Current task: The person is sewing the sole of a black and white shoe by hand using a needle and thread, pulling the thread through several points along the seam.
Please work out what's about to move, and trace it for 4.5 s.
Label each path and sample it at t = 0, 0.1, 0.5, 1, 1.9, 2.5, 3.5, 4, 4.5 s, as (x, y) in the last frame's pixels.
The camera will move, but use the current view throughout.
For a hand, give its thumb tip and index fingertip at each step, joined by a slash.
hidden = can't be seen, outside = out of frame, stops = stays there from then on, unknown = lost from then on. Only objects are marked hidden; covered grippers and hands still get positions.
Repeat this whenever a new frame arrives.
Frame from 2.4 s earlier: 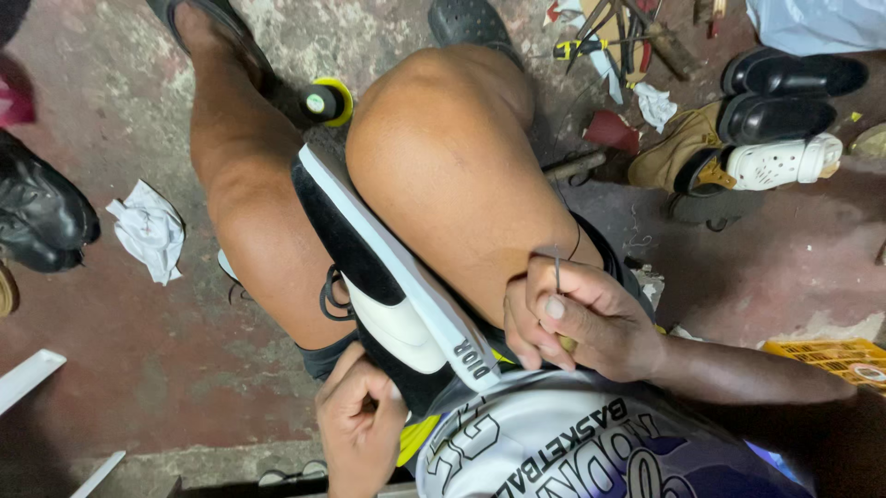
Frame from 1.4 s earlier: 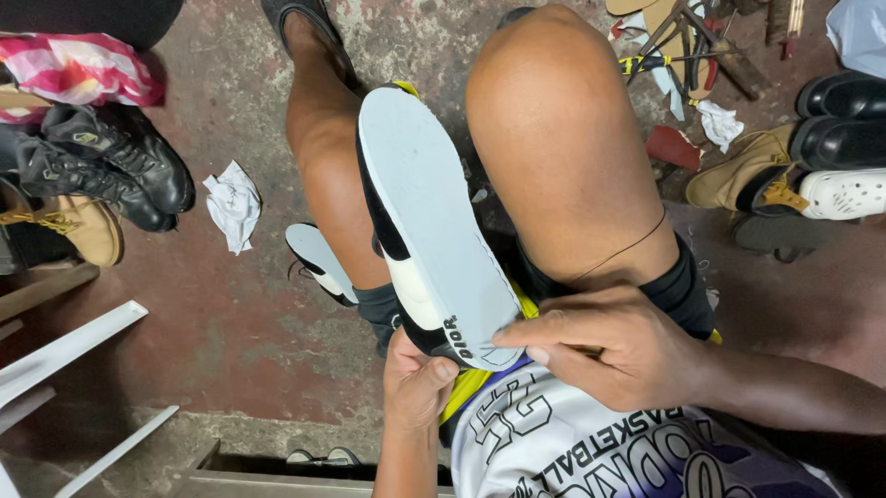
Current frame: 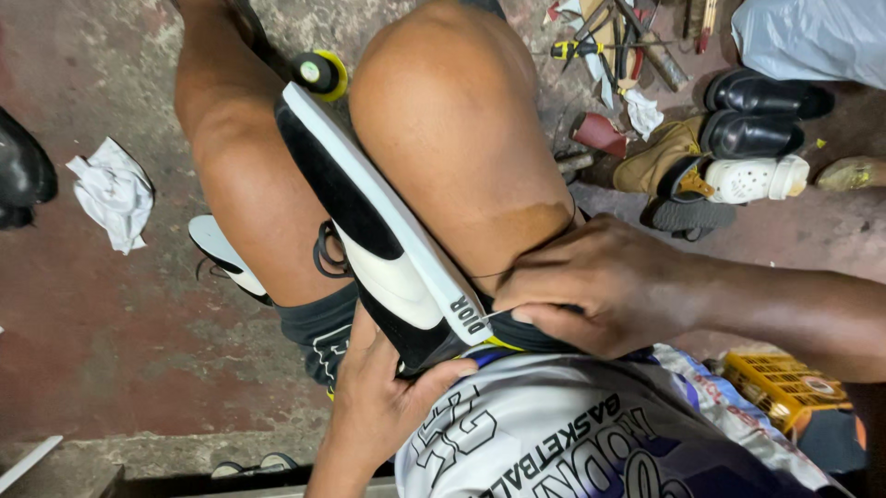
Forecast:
black and white Dior sneaker: (381, 235) (380, 238) (382, 230) (382, 221) (383, 214) (420, 233) (415, 270) (441, 295) (438, 296)
stitching awl needle: (504, 311) (504, 311) (503, 313) (496, 313) (496, 307) (558, 289) (518, 337) (525, 350) (525, 352)
black sewing thread: (533, 256) (533, 256) (533, 256) hidden hidden hidden (550, 265) (528, 242) (524, 236)
left hand: (474, 366)/(434, 302) (474, 368)/(435, 304) (480, 364)/(450, 305) (478, 360)/(457, 316) (481, 351)/(450, 297) (316, 394)/(293, 364) (426, 364)/(427, 372) (437, 378)/(450, 378) (433, 382)/(433, 389)
right hand: (533, 313)/(507, 305) (542, 312)/(509, 299) (540, 312)/(513, 299) (526, 309)/(509, 302) (531, 303)/(514, 296) (541, 293)/(539, 295) (532, 341)/(522, 332) (540, 354)/(533, 342) (559, 360)/(535, 342)

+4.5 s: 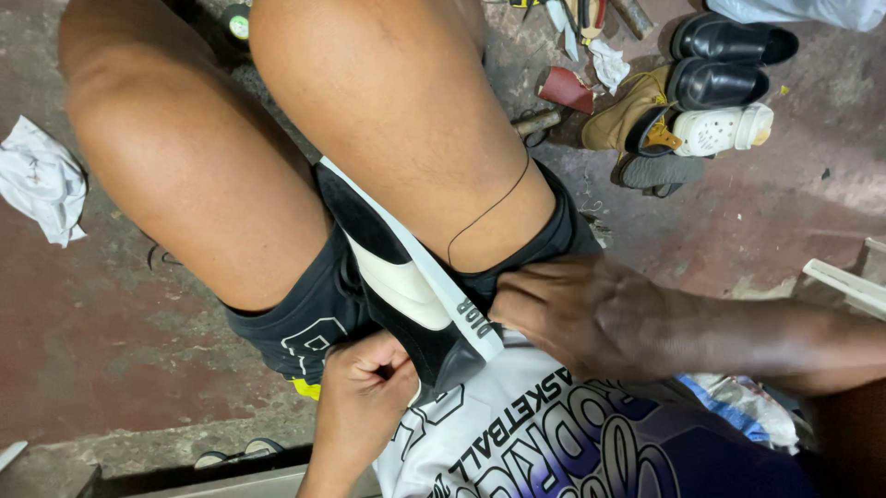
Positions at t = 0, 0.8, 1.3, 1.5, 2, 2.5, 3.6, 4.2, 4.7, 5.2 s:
black and white Dior sneaker: (407, 277) (413, 277) (417, 278) (417, 277) (414, 277) (417, 282) (393, 275) (399, 275) (386, 266) (388, 270)
stitching awl needle: (498, 329) (505, 330) (506, 333) (507, 333) (502, 333) hidden (559, 308) (495, 346) (591, 318) (678, 153)
black sewing thread: (491, 208) (503, 221) (507, 220) (508, 220) (504, 220) (507, 222) (493, 220) (494, 214) (513, 342) (506, 370)
left hand: (407, 366)/(408, 374) (317, 446)/(332, 445) (415, 351)/(432, 355) (428, 365)/(435, 362) (425, 368)/(429, 374) (425, 378)/(418, 388) (515, 384)/(485, 357) (416, 357)/(396, 338) (491, 382)/(476, 297) (528, 398)/(443, 276)
right hand: (534, 335)/(508, 318) (521, 334)/(507, 324) (520, 335)/(509, 322) (528, 338)/(511, 321) (531, 337)/(502, 316) (514, 354)/(510, 322) (534, 338)/(600, 304) (495, 341)/(480, 320) (557, 357)/(565, 352) (653, 147)/(648, 131)

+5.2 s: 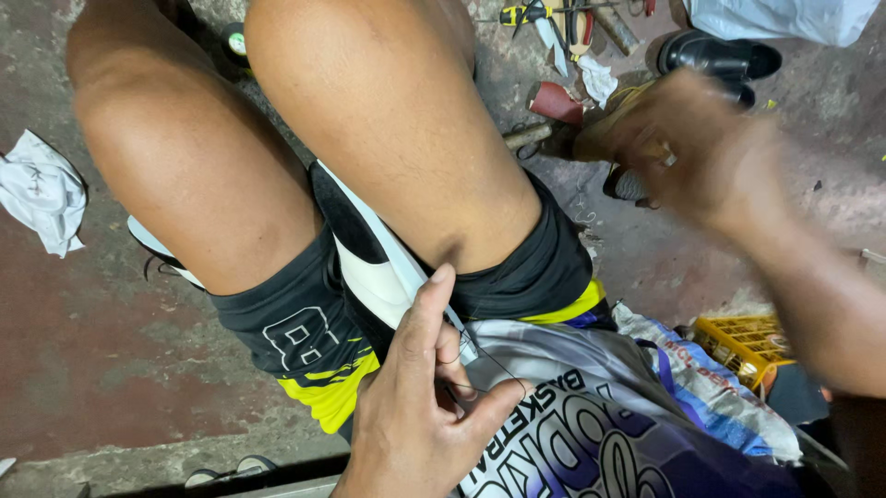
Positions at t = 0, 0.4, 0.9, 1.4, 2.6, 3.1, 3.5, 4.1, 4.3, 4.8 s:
black and white Dior sneaker: (381, 266) (381, 262) (395, 275) (403, 268) (406, 278) (420, 289) (426, 298) (368, 256) (356, 248) (361, 237)
stitching awl needle: (664, 152) (632, 208) (580, 297) (512, 308) (511, 326) (528, 268) (553, 259) (623, 210) (528, 339) (456, 355)
black sewing thread: (498, 365) (498, 364) (355, 405) hidden (498, 336) (544, 222) (552, 221) (549, 228) (486, 209) (486, 209)
left hand: (519, 392)/(434, 270) (520, 378)/(437, 259) (323, 352)/(333, 358) (372, 375)/(341, 422) (388, 357)/(365, 396) (413, 361)/(418, 349) (416, 362)/(404, 376) (353, 356)/(365, 290) (338, 372)/(356, 283) (350, 371)/(368, 286)
right hand: (641, 146)/(635, 131) (738, 104)/(708, 109) (568, 326)/(535, 252) (475, 362)/(462, 284) (503, 345)/(514, 321) (521, 276)/(535, 304) (537, 264)/(554, 287) (633, 218)/(606, 195) (559, 340)/(519, 316) (493, 355)/(446, 345)

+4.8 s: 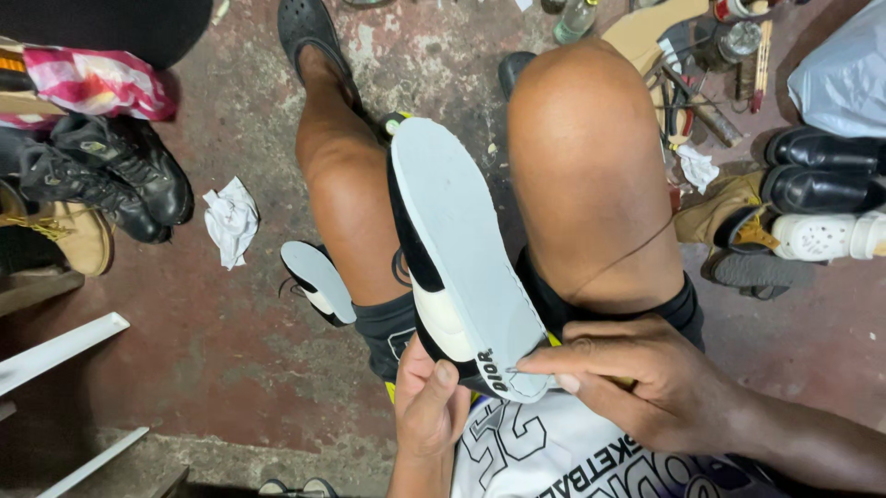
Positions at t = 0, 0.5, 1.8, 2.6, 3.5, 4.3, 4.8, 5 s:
black and white Dior sneaker: (464, 260) (465, 266) (473, 299) (477, 294) (504, 297) (487, 309) (485, 306) (480, 298)
stitching awl needle: (533, 372) (542, 359) (563, 362) (561, 356) (614, 340) (570, 367) (567, 368) (564, 365)
black sewing thread: (630, 253) (630, 253) (630, 253) (630, 253) (553, 267) (560, 251) (560, 247) (561, 236)
left hand: (443, 366)/(461, 303) (455, 364)/(463, 315) (488, 391)/(487, 374) (494, 390)/(494, 372) (475, 418)/(469, 409) (494, 393)/(495, 400) stops
right hand: (567, 377)/(525, 361) (577, 366)/(529, 346) (602, 362)/(569, 350) (578, 349)/(580, 348) (596, 349)/(590, 346) (585, 373)/(580, 360) stops

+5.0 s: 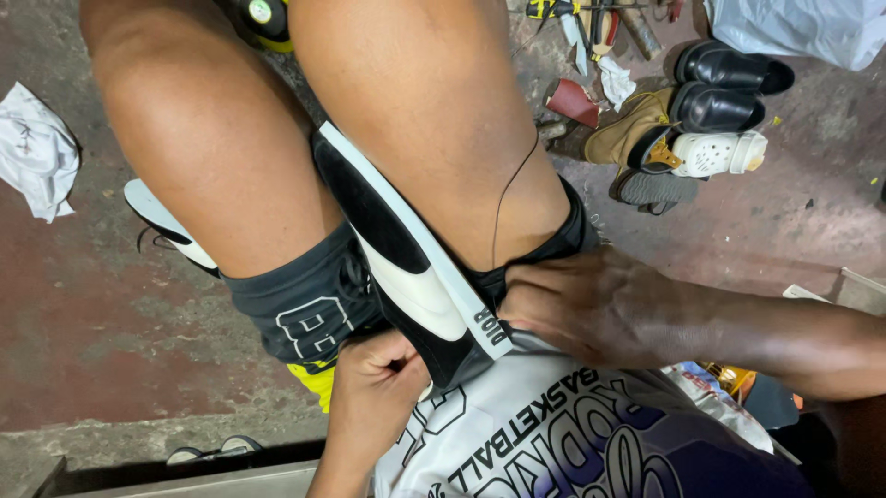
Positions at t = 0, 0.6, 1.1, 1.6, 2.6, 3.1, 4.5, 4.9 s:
black and white Dior sneaker: (408, 256) (405, 267) (393, 278) (389, 252) (390, 273) (393, 260) (403, 262) (406, 272)
stitching awl needle: (505, 328) (505, 319) (583, 282) hidden hidden hidden (523, 315) (518, 321)
black sewing thread: (507, 187) (513, 209) (506, 210) (520, 202) (514, 388) (509, 363) (497, 324) (500, 329)
left hand: (428, 353)/(431, 361) (421, 367)/(416, 382) (348, 365)/(336, 358) (492, 334)/(488, 324) (528, 400)/(443, 256) (540, 378)/(460, 233) (366, 383)/(354, 360) (409, 358)/(381, 388)
right hand: (527, 329)/(521, 314) (512, 337)/(537, 306) (548, 308)/(621, 276) (545, 382)/(530, 310) (592, 183)/(600, 173) (693, 222)/(652, 177) (487, 377)/(474, 295) (492, 369)/(476, 289)

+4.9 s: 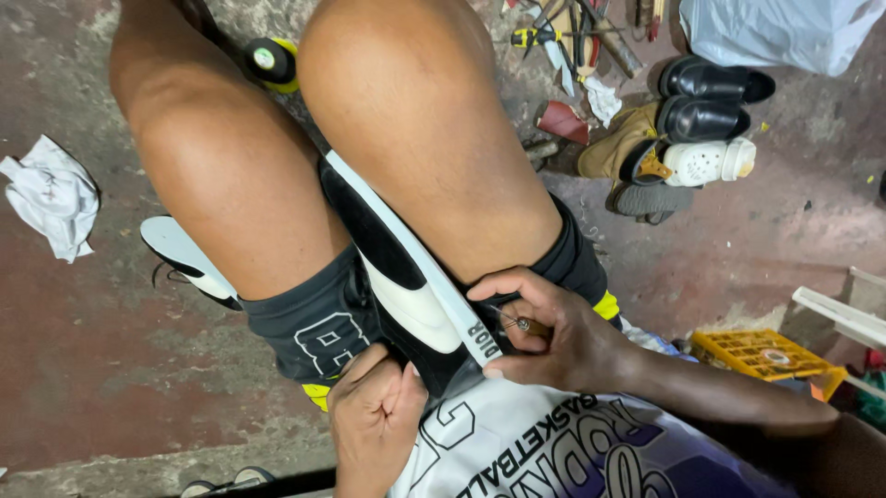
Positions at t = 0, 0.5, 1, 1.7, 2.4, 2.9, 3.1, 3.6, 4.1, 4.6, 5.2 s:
black and white Dior sneaker: (408, 281) (406, 279) (418, 290) (408, 279) (393, 271) (394, 273) (392, 271) (398, 294) (407, 295) (414, 289) (414, 283)
stitching awl needle: (519, 324) (535, 355) (559, 267) (538, 254) (499, 322) (467, 376) (467, 372) (487, 340) (501, 335) stops
black sewing thread: (500, 332) (494, 337) hidden hidden hidden (565, 259) (565, 259) (565, 259) (565, 259) (565, 259) hidden
left hand: (415, 364)/(389, 395) (399, 365)/(377, 402) (418, 376)/(420, 371) (412, 373)/(392, 388) (378, 377)/(389, 315) (382, 389)/(395, 319) (390, 390)/(393, 323) (392, 388)/(404, 351) (424, 366)/(418, 342) (429, 367)/(425, 336) (427, 367)/(430, 340)
right hand: (496, 372)/(477, 295) (517, 387)/(489, 294) (555, 279)/(559, 306) (535, 264)/(550, 288) (566, 317)/(535, 298) (506, 373)/(464, 366) (511, 368)/(465, 361) (524, 335)/(487, 332) (532, 327)/(494, 329) (509, 330)/(509, 331) (513, 327)/(522, 329)

